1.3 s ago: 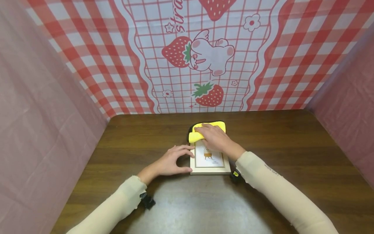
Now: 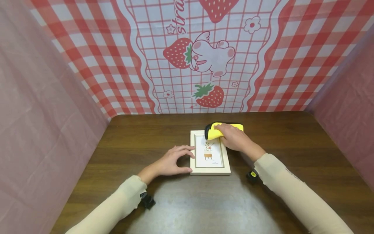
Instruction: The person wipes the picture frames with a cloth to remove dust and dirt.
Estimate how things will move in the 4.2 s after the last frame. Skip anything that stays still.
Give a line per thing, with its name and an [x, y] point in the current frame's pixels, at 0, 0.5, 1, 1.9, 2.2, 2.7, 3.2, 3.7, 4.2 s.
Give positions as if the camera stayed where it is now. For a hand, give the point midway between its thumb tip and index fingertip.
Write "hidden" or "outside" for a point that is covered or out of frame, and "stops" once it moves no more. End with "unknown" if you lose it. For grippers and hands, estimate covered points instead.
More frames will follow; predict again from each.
yellow cloth with black trim: [223, 131] [218, 131] [207, 131] [204, 131] [208, 131] [219, 131] [215, 128] [212, 127] [212, 127]
right hand: [220, 132] [215, 133] [203, 133] [200, 134] [205, 134] [217, 133] [216, 127] [212, 124] [212, 125]

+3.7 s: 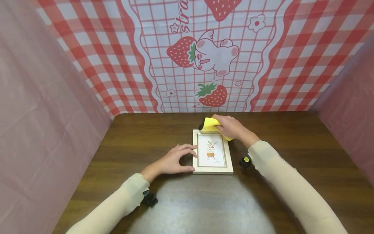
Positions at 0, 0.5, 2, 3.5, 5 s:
yellow cloth with black trim: [215, 126] [215, 126] [207, 127] [220, 125] [208, 127]
right hand: [215, 123] [215, 124] [204, 125] [218, 123] [206, 126]

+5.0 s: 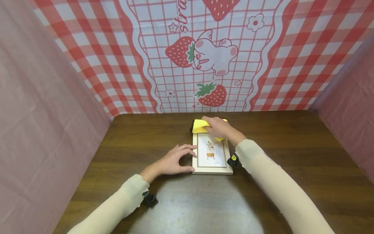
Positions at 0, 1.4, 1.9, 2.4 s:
yellow cloth with black trim: [207, 127] [236, 118] [250, 119] [250, 127]
right hand: [205, 126] [235, 115] [249, 116] [251, 128]

